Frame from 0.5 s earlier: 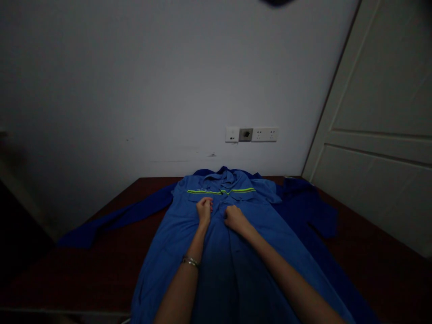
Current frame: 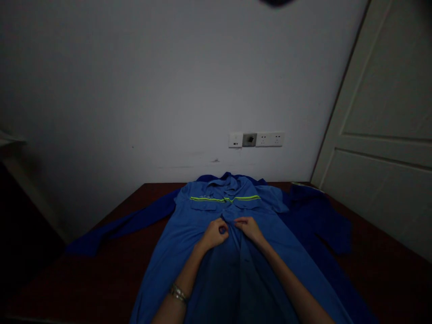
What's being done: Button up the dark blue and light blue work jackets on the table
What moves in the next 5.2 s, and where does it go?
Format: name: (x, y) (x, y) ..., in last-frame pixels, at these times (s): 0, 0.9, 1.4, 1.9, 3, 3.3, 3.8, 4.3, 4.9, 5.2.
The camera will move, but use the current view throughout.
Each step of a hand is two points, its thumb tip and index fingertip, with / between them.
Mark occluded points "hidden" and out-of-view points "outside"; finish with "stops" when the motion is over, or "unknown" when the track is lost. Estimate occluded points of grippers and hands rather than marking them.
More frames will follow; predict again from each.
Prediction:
light blue work jacket with yellow stripe: (228, 243) (229, 250) (230, 252) (232, 254) (232, 258) stops
left hand: (225, 233)/(229, 232) (225, 229)/(226, 226) (229, 237)/(230, 233) (231, 243)/(232, 238) (232, 242)/(234, 242) (232, 238)/(234, 238) stops
right hand: (235, 225)/(232, 222) (246, 232)/(234, 217) (251, 231)/(241, 221) (252, 234)/(249, 229) (240, 231)/(238, 225) (239, 231)/(236, 226) (237, 237)/(236, 229) (237, 237)/(237, 228) (240, 234)/(237, 226) (240, 235)/(235, 228)

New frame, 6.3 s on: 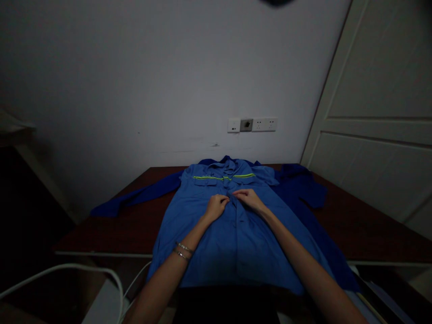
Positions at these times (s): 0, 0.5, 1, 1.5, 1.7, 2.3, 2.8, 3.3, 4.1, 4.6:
left hand: (228, 200)/(232, 200) (228, 199)/(232, 199) (228, 199)/(232, 199) (228, 193)/(223, 204) (230, 197)/(223, 205) (229, 199)/(225, 204) (229, 199)/(227, 196) (230, 201)/(232, 202) (227, 202)/(233, 199) (225, 198)/(227, 193)
right hand: (236, 196)/(232, 195) (233, 198)/(233, 198) (233, 198)/(230, 199) (232, 199)/(230, 199) (231, 199)/(230, 200) (231, 198)/(230, 199) (232, 197)/(231, 198) (234, 195)/(231, 189) (232, 197)/(230, 184) (234, 198)/(232, 194)

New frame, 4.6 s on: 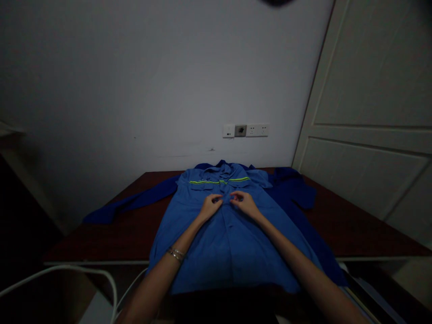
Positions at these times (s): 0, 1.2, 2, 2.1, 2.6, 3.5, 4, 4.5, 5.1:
left hand: (221, 201)/(223, 197) (227, 230)/(229, 232) (230, 215)/(234, 214) (230, 213)/(234, 214) (229, 213)/(228, 213) (229, 214)/(226, 215) (230, 213)/(223, 210) (230, 213)/(222, 210) (230, 216)/(232, 214)
right hand: (230, 201)/(229, 197) (247, 219)/(243, 216) (238, 210)/(232, 204) (237, 211)/(232, 206) (235, 211)/(232, 207) (235, 215)/(232, 215) (235, 216)/(229, 215) (236, 213)/(231, 213) (236, 215)/(234, 214)

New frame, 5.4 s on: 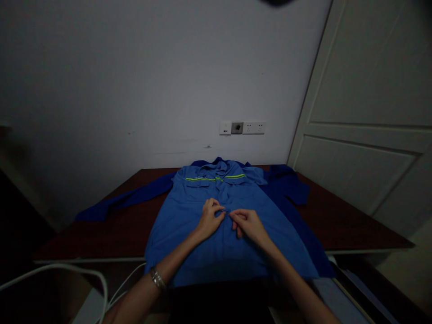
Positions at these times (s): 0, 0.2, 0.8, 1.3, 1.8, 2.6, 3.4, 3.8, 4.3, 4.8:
left hand: (225, 212)/(227, 210) (225, 212)/(228, 210) (225, 213)/(228, 212) (224, 210)/(227, 210) (223, 210)/(225, 208) (237, 253)/(239, 246) (228, 212)/(230, 208) (227, 215)/(227, 213) (225, 209)/(227, 208) (226, 212)/(223, 209)
right hand: (231, 213)/(229, 218) (228, 211)/(228, 216) (228, 212)/(229, 216) (227, 211)/(229, 216) (229, 259)/(219, 245) (247, 211)/(242, 213) (238, 195)/(235, 195) (234, 191)/(231, 189) (227, 201)/(225, 202) (228, 203)/(227, 204)

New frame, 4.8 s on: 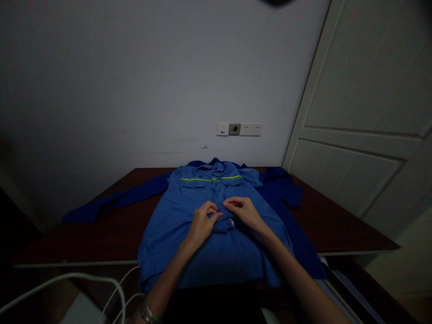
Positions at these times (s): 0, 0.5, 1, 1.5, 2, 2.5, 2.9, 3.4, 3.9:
left hand: (222, 214)/(219, 211) (223, 216)/(221, 205) (222, 216)/(223, 212) (219, 216)/(223, 214) (220, 217)/(223, 216) (221, 214)/(223, 219) (221, 213)/(222, 218) (225, 214)/(224, 213) (224, 217)/(224, 214)
right hand: (224, 205)/(222, 205) (225, 207)/(222, 209) (226, 209)/(223, 205) stops

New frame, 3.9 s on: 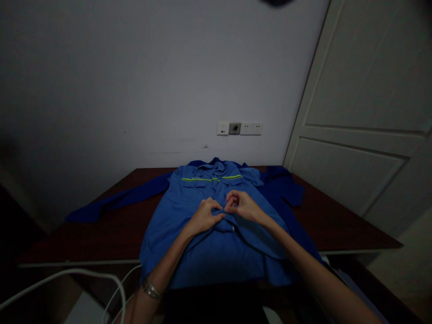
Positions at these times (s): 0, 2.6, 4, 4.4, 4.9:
light blue work jacket with yellow stripe: (219, 214) (215, 208) (217, 198) (218, 199) (217, 202)
left hand: (224, 216)/(225, 213) (187, 168)/(184, 168) (180, 195)/(175, 196) (166, 261)/(170, 246) (155, 246)/(155, 247)
right hand: (227, 211)/(227, 202) (236, 168)/(237, 167) (261, 194)/(261, 194) (274, 217)/(271, 214) (295, 244)/(288, 242)

